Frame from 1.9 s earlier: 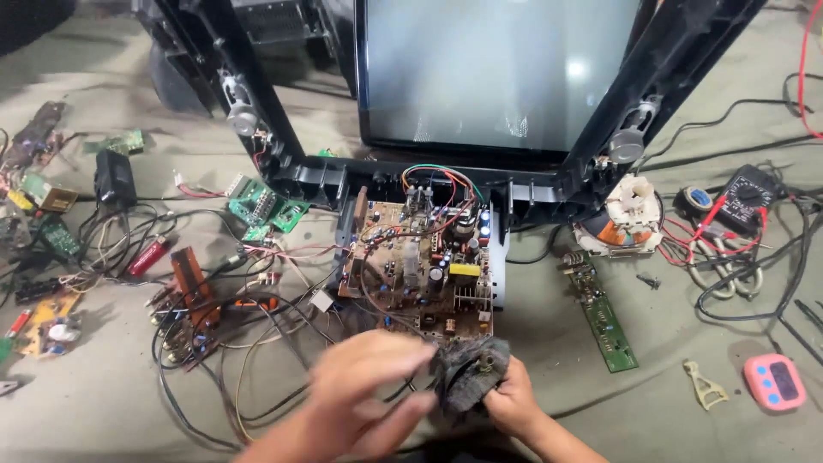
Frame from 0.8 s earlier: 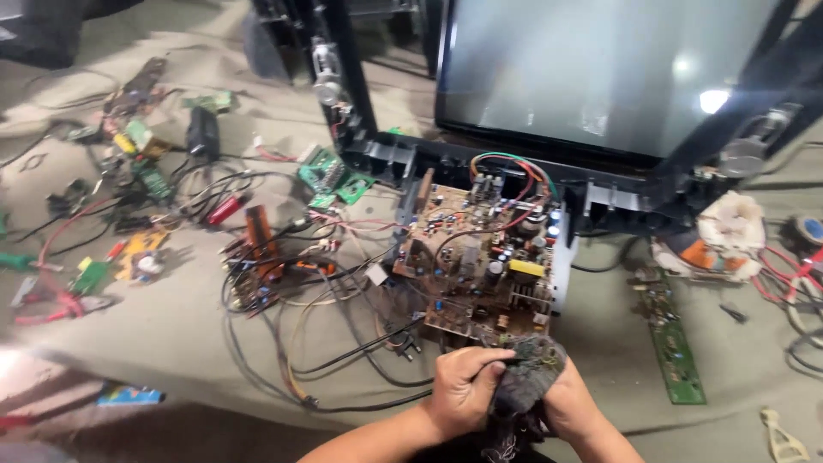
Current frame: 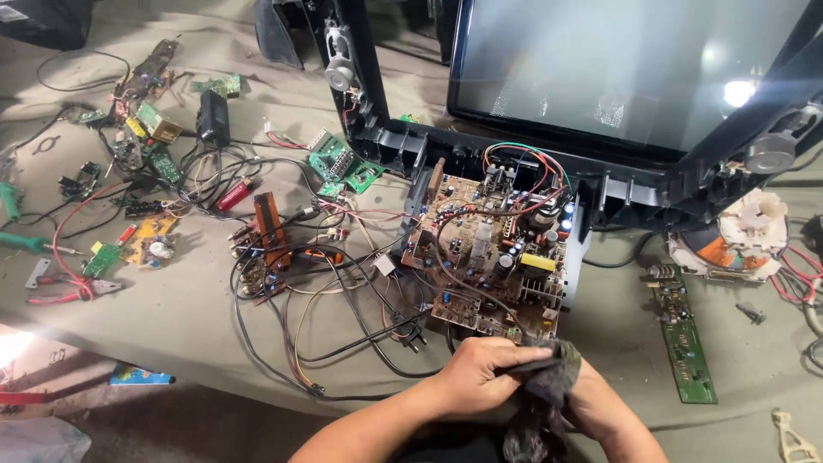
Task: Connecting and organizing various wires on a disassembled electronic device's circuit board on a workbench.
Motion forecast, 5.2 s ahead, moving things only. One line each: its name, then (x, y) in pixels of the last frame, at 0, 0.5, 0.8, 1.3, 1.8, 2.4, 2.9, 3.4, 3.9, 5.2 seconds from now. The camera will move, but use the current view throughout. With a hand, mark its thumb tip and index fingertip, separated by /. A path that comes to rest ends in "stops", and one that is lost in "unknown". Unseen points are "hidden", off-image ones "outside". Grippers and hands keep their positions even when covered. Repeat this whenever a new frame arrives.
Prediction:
dark knitted rag: (543, 383) (555, 364) (556, 360) (634, 359) (665, 402) (613, 340) (454, 316) (470, 356) (470, 359) (487, 340)
yellow wire: hidden hidden hidden hidden hidden (401, 266) (456, 257) (450, 276) (446, 275) (410, 308)
left hand: (519, 370)/(547, 350) (520, 359)/(536, 338) (513, 366)/(534, 349) (475, 315)/(475, 302) (393, 251)/(392, 237) (391, 293)/(406, 283) (468, 365)/(486, 354) (462, 317)/(469, 315) (462, 315)/(467, 302) (415, 315)/(427, 313)
right hand: (550, 377)/(538, 368) (552, 366)/(540, 347) (551, 364)/(545, 350) (649, 346)/(648, 329) (673, 397)/(657, 387) (630, 340)/(618, 330) (466, 302)/(459, 306) (470, 354)/(458, 357) (473, 365)/(470, 377) (490, 340)/(477, 342)

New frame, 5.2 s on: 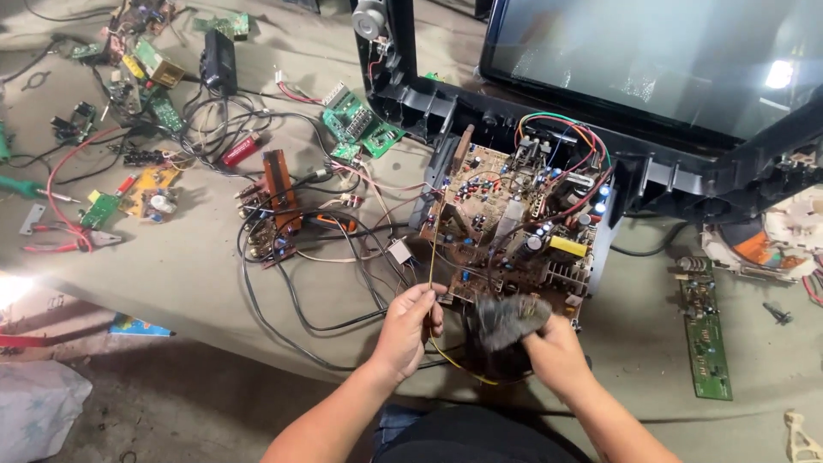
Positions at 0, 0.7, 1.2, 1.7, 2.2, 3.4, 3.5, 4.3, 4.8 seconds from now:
dark knitted rag: (508, 324) (464, 321) (427, 284) (456, 288) (434, 234) (460, 209) (463, 211) (482, 300) (429, 285)
yellow wire: (431, 286) (452, 264) (461, 280) (471, 297) (483, 311) (478, 302) (468, 306) (489, 351) (499, 317)
red wire: hidden hidden hidden hidden (450, 384) (450, 384) (450, 384) (450, 384) (464, 406)
left hand: (436, 294)/(447, 293) (471, 325)/(475, 307) (411, 278)/(431, 273) (433, 267)/(447, 259) (419, 198)/(421, 189) (443, 190)/(434, 183) (439, 202)/(443, 198) (468, 288)/(479, 257) (412, 287)/(442, 262)
right hand: (512, 325)/(497, 326) (467, 322)/(452, 307) (465, 365)/(452, 361) (473, 395)/(464, 390) (483, 421)/(480, 423) (480, 396)/(481, 399) (474, 403)/(477, 407) (485, 399)/(480, 388) (524, 424)/(511, 419)

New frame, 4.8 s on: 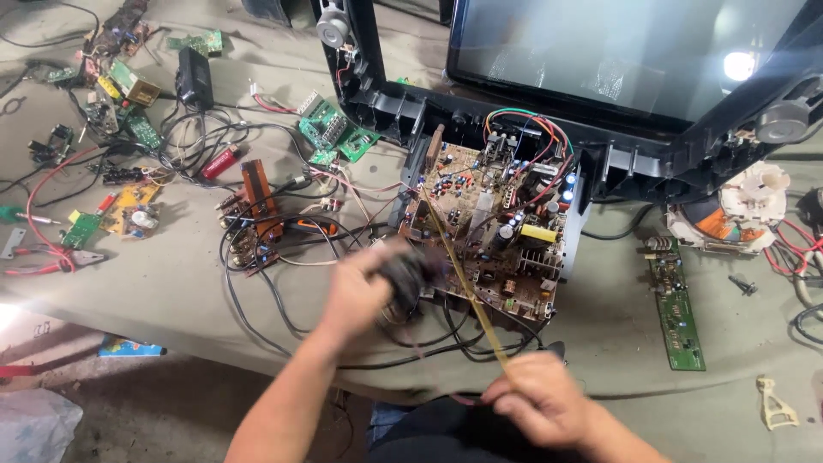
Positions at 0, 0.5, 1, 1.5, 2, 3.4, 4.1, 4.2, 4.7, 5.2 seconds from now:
dark knitted rag: (406, 275) (414, 188) (428, 186) (431, 147) (434, 178) (519, 171) (483, 223) (508, 250) (506, 251) (470, 286)
yellow wire: (472, 298) (464, 150) (477, 123) (473, 115) (484, 168) hidden (523, 160) (485, 165) (469, 149) (514, 183)
red wire: (431, 373) (454, 208) (446, 204) (457, 219) (485, 247) (501, 204) (546, 242) (552, 247) (541, 194) (530, 232)
left hand: (390, 278)/(417, 252) (404, 195)/(419, 164) (417, 190)/(434, 182) (426, 150)/(438, 128) (421, 192)/(440, 176) (475, 189)/(528, 148) (477, 181)/(531, 185) (517, 222)/(555, 202) (500, 226)/(522, 203) (468, 258)/(490, 254)
right hand: (499, 396)/(488, 395) (493, 133)/(479, 172) (455, 140)/(445, 165) (503, 144)/(479, 152) (524, 170)/(514, 179) (582, 191)/(594, 128) (570, 168)/(587, 148) (571, 169)/(584, 151) (533, 190)/(549, 172) (599, 198)/(609, 187)

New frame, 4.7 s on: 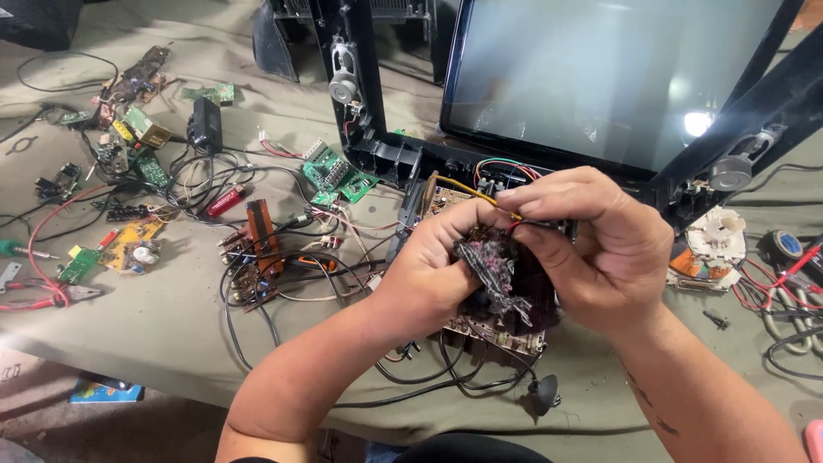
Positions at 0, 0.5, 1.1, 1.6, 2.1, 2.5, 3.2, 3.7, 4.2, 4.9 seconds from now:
dark knitted rag: (502, 277) (470, 309) (491, 340) (440, 353) (434, 364) (454, 373) (449, 352) (444, 345) (439, 338) (419, 239)
yellow wire: (469, 192) (506, 220) (446, 274) (475, 317) (499, 318) (469, 327) (469, 327) (469, 327) (469, 327) (559, 289)
red wire: (530, 224) (526, 254) (503, 313) (491, 345) (521, 357) (487, 364) (487, 345) (487, 344) (487, 344) (507, 302)
left hand: (496, 255)/(513, 236) (468, 284)/(487, 280) (472, 335)/(500, 313) (415, 352)/(454, 336) (410, 364)/(445, 348) (425, 372)/(468, 356) (421, 355)/(456, 335) (418, 348)/(452, 327) (415, 344)/(447, 321) (406, 230)/(423, 220)
right hand: (522, 224)/(534, 210) (574, 231)/(582, 223) (500, 328)/(508, 297) (530, 351)/(544, 345) (579, 356)/(592, 355) (508, 349)/(509, 326) (509, 360)/(509, 353) (516, 360)/(515, 352) (517, 366)/(515, 356) (578, 371)/(579, 365)

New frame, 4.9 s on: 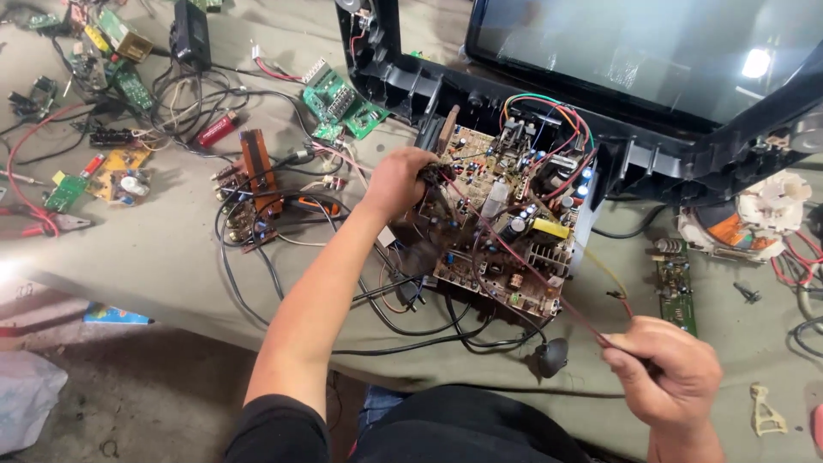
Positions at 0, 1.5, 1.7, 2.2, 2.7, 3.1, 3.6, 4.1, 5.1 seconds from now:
dark knitted rag: (432, 186) (605, 292) (594, 303) (587, 306) (583, 302) (588, 302) (585, 301) (587, 304) (662, 276)
yellow wire: (598, 264) (493, 232) stops
red wire: (527, 266) (458, 229) stops
small silver module with wires: (386, 237) (318, 201) (304, 195) (328, 196) (337, 207) (352, 209) (423, 298) (412, 276) (412, 276)
black power plug with cord: (408, 292) (378, 227) (376, 218) (394, 228) (407, 244) (405, 254) (403, 264) (391, 261) (347, 180)
left hand: (418, 176)/(438, 165) (335, 208)/(326, 203) (325, 198)/(307, 186) (340, 208)/(330, 186) (340, 216)/(334, 204) (355, 227)/(332, 204) (387, 258)/(394, 249) (335, 221)/(344, 221) (381, 231)/(380, 217)
right hand: (605, 353)/(606, 346) (622, 291)/(629, 278) (617, 303)/(620, 278) (607, 304)/(612, 280) (603, 306)/(607, 280) (608, 297)/(612, 278) (602, 296)/(607, 279) (605, 302)/(611, 282) (670, 276)/(701, 269)

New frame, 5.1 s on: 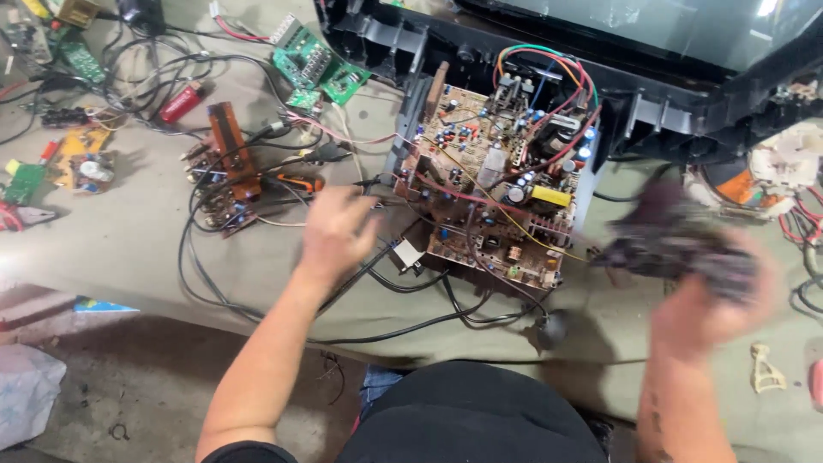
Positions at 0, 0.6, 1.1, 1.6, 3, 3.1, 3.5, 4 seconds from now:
dark knitted rag: (675, 247) (614, 241) (605, 223) (600, 212) (597, 184) (601, 175) (596, 182) (594, 183)
left hand: (369, 209)/(367, 194) (446, 239)/(448, 227) stops
right hand: (685, 247)/(718, 238) (625, 237)/(626, 220) (595, 208)/(604, 205) (582, 211)/(588, 202) (574, 183)/(582, 177) (577, 178)/(586, 173) (571, 191)/(583, 186) (578, 182)/(586, 181)

